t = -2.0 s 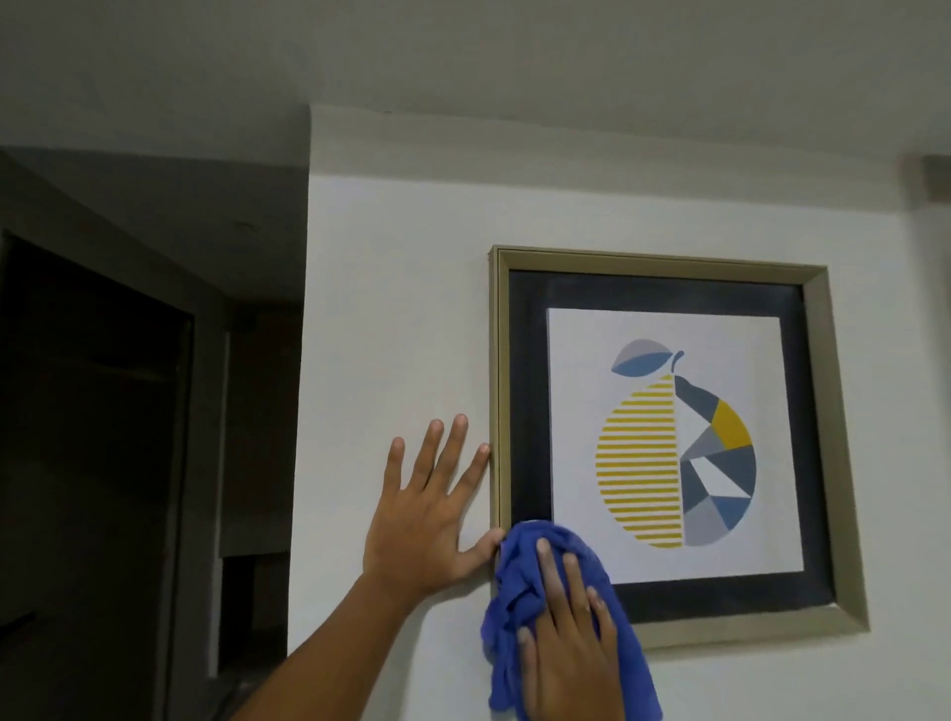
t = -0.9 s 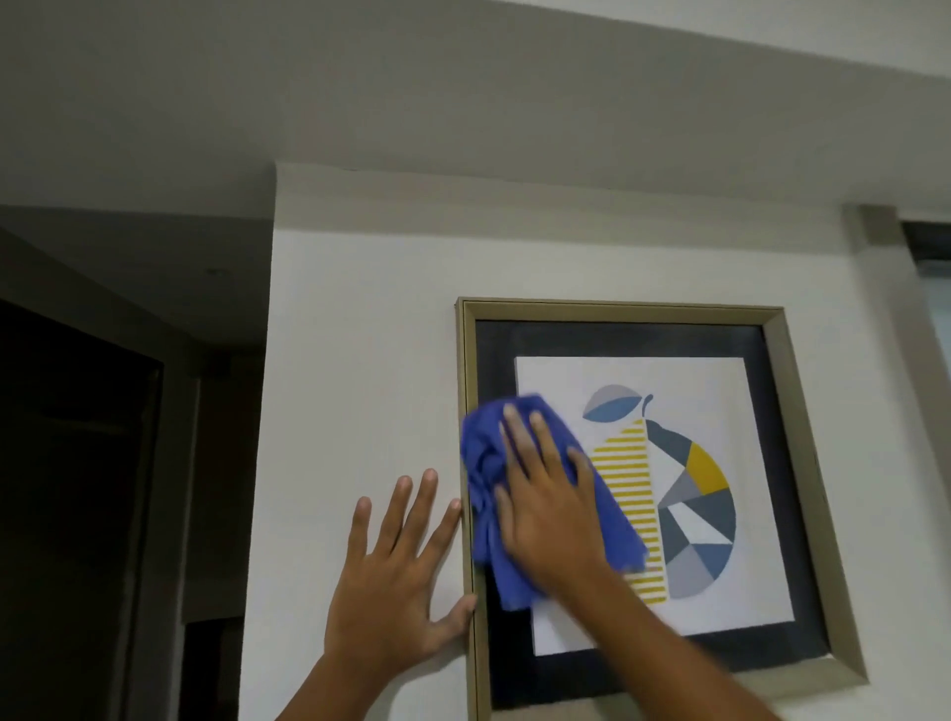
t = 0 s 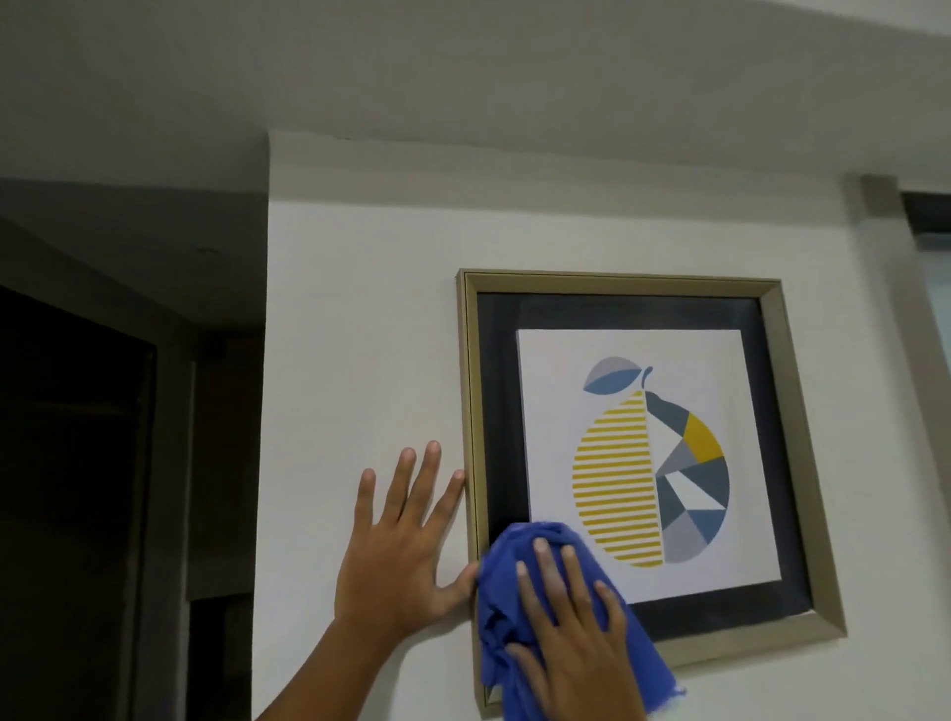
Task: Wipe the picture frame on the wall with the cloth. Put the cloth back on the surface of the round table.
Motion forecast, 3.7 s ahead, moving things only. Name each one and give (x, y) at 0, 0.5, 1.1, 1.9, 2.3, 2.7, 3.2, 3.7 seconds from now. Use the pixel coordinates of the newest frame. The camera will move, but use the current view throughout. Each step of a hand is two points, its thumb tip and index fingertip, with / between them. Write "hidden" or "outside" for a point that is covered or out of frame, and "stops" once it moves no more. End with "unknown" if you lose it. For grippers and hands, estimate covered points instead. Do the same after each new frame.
blue cloth: (559, 627) (526, 375) (538, 510) (538, 513) (542, 584) (622, 706) outside outside
left hand: (477, 558)/(454, 470) (472, 561)/(453, 473) (476, 559)/(454, 472) (477, 557)/(454, 471) (471, 560)/(453, 473) (602, 629)/(582, 557) outside outside
right hand: (510, 626)/(526, 560) (494, 365)/(502, 323) (508, 480)/(503, 425) (503, 486)/(500, 439) (506, 597)/(495, 546) (640, 700)/(610, 641) outside unknown

